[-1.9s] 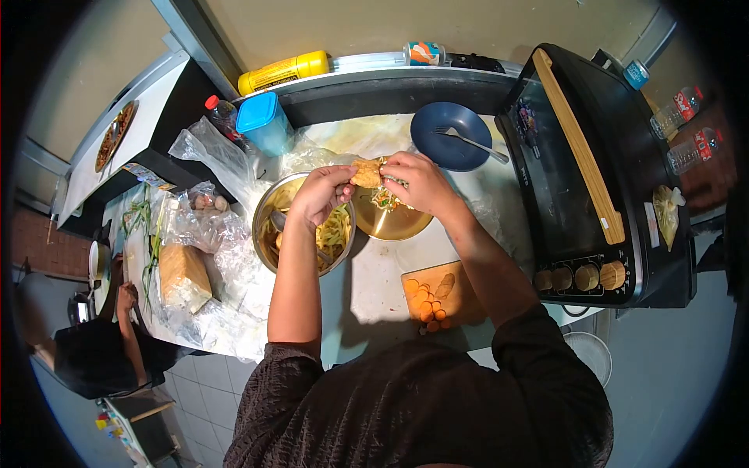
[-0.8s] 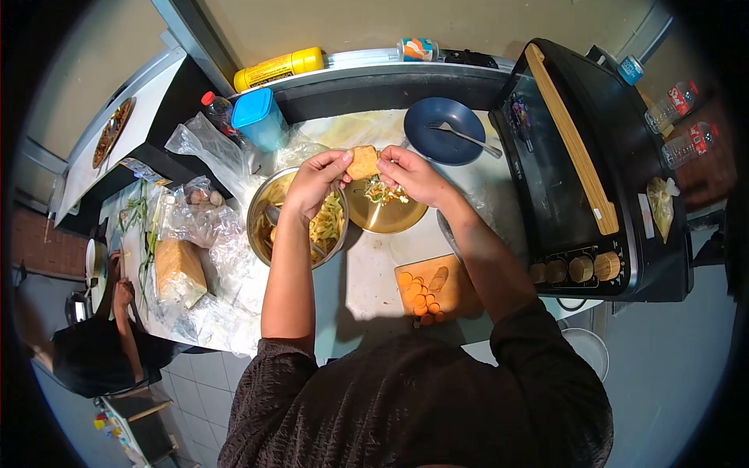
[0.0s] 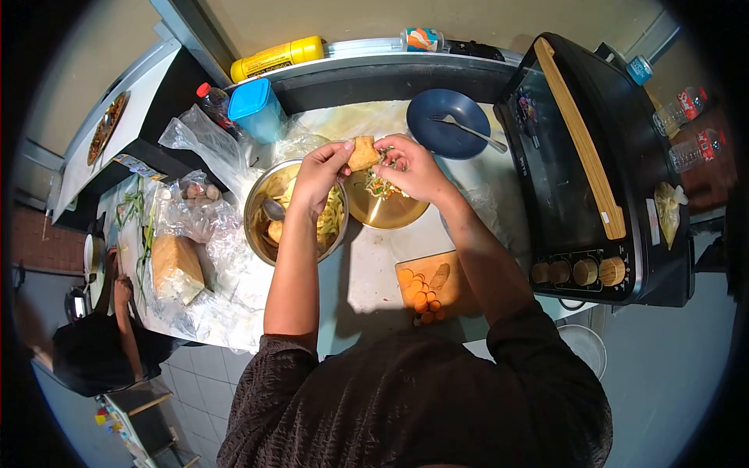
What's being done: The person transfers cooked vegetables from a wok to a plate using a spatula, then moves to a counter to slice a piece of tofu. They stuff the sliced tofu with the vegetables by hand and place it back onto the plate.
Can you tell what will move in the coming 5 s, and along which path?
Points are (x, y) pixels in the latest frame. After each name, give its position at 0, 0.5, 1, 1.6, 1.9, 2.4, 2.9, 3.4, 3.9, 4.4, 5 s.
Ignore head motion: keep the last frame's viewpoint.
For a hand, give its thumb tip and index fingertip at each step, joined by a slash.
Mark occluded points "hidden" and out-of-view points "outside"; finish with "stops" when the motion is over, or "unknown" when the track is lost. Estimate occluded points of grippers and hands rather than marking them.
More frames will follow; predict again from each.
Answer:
fried tofu piece: (363, 153) (366, 150) (369, 149) (366, 153) (364, 152) (356, 154) (361, 152) (364, 150) (362, 152) (354, 149) (345, 152)
left hand: (350, 141)/(356, 148) (355, 138)/(363, 146) (359, 139)/(365, 137) (355, 141)/(360, 141) (351, 140)/(356, 140) (344, 143)/(350, 145) (351, 140)/(355, 141) (355, 138)/(359, 138) (354, 140)/(356, 140) (346, 136)/(348, 138) (332, 138)/(337, 139)
right hand: (376, 165)/(374, 146) (372, 162)/(376, 145) (370, 165)/(375, 150) (368, 169)/(374, 157) (366, 170)/(374, 155) (355, 170)/(358, 158) (363, 168)/(371, 162) (370, 165)/(380, 156) (371, 164)/(379, 159) (383, 159)/(386, 152) (381, 150)/(377, 140)

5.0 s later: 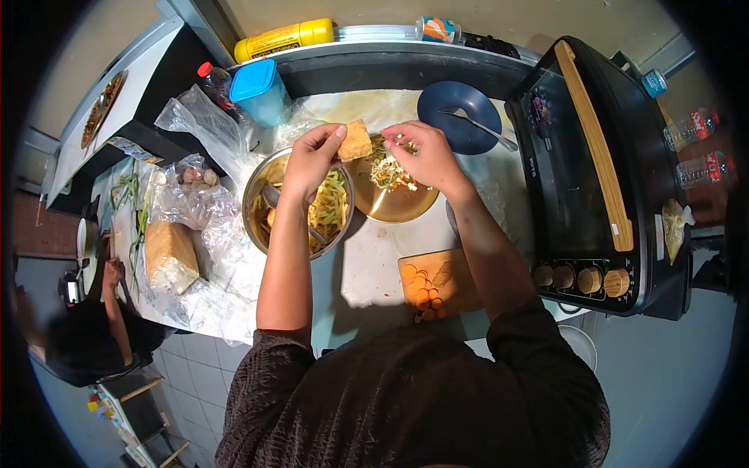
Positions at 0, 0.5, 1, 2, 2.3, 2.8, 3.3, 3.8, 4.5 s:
fried tofu piece: (355, 140) (365, 149) (371, 143) (376, 141) (372, 138) (371, 134) (357, 130) (355, 146) (418, 244)
handful of chopped vegetable filling: (405, 144) (397, 158) hidden hidden hidden hidden hidden hidden hidden
left hand: (342, 126)/(346, 127) (360, 132)/(364, 136) (362, 130)/(366, 129) (366, 127)/(368, 121) (361, 124)/(364, 120) (361, 118)/(364, 115) (346, 118)/(349, 115) (343, 134)/(345, 131) (411, 239)/(412, 236)
right hand: (392, 141)/(388, 130) (387, 161)/(383, 143) (381, 153)/(378, 150) (379, 144)/(384, 143) (376, 142)/(385, 142) (376, 141)/(395, 143) (389, 153)/(394, 143) (405, 149)/(400, 134) (458, 211)/(463, 201)

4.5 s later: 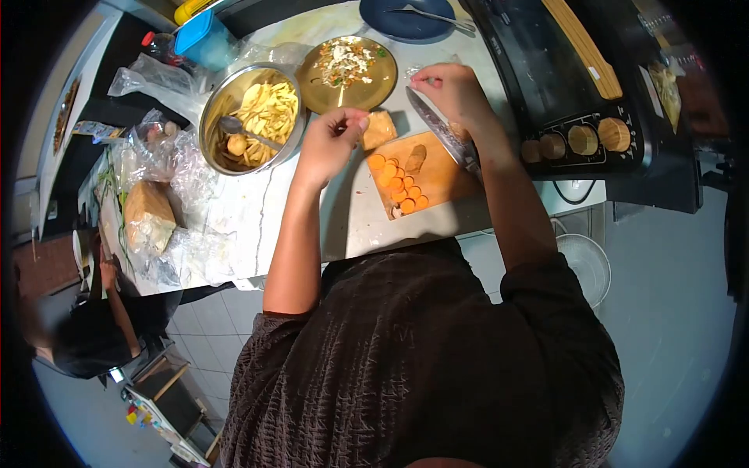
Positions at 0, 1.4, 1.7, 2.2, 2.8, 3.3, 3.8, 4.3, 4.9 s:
fried tofu piece: (378, 129) (394, 153) stops
fried tofu piece: hidden (471, 124) (468, 123) (459, 116) (448, 104) (379, 93) (366, 105) (347, 123) (337, 112)
clear plastic bag: (439, 76) (467, 106) (460, 104) (462, 108) (467, 103) (460, 95) (457, 107) (456, 61) (450, 70)
left hand: (365, 118)/(367, 117) (441, 96)/(456, 102) (431, 99)/(429, 90) (442, 111)/(438, 102) (433, 100)/(434, 99) (368, 88)/(369, 81) (351, 102)/(354, 90) (333, 119)/(334, 104) (333, 107)/(328, 88)
right hand: (414, 85)/(418, 77) (470, 129)/(488, 116) (482, 128)/(492, 117) (475, 114)/(485, 107) (490, 107)/(497, 97) (494, 109)/(496, 105) (489, 134)/(506, 112) (464, 82)/(472, 66) (475, 179)/(487, 167)

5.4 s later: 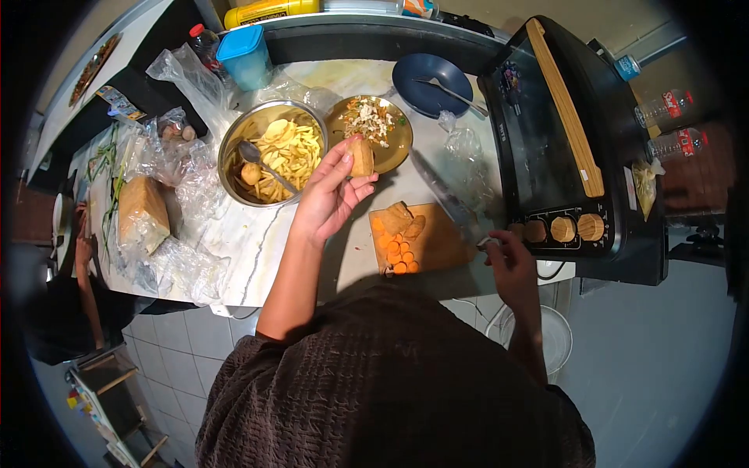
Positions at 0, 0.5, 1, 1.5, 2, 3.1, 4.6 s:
fried tofu piece: (360, 158) (354, 156) (347, 160) (346, 162) (349, 164) (367, 170) (399, 197)
large steel kitchen knife: (452, 208) (445, 211) (442, 213) (441, 213) (440, 212) (442, 223) hidden
left hand: (347, 153)/(361, 137) (355, 154)/(356, 128) (355, 153)/(350, 129) (355, 158)/(351, 135) (357, 161)/(356, 138) (376, 165)/(373, 140) (400, 191)/(387, 178)
right hand: (490, 243)/(493, 237) (502, 249)/(497, 231) (501, 247)/(499, 225) (500, 245)/(496, 227) (498, 244)/(494, 223) (499, 257)/(494, 238) (420, 198)/(425, 186)

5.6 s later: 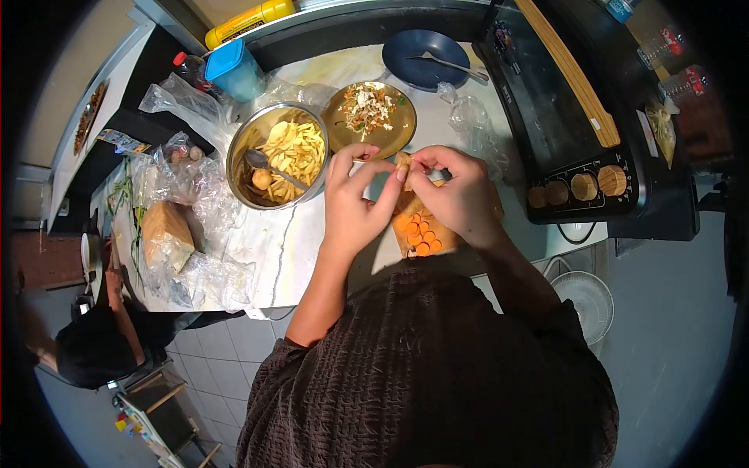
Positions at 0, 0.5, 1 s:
fried tofu piece: (403, 168) (388, 165) (386, 151)
left hand: (390, 168)/(386, 161) (378, 155)/(381, 142) (378, 153)/(383, 136)
right hand: (414, 166)/(420, 156) (408, 168)/(415, 155) (390, 158)/(385, 145)

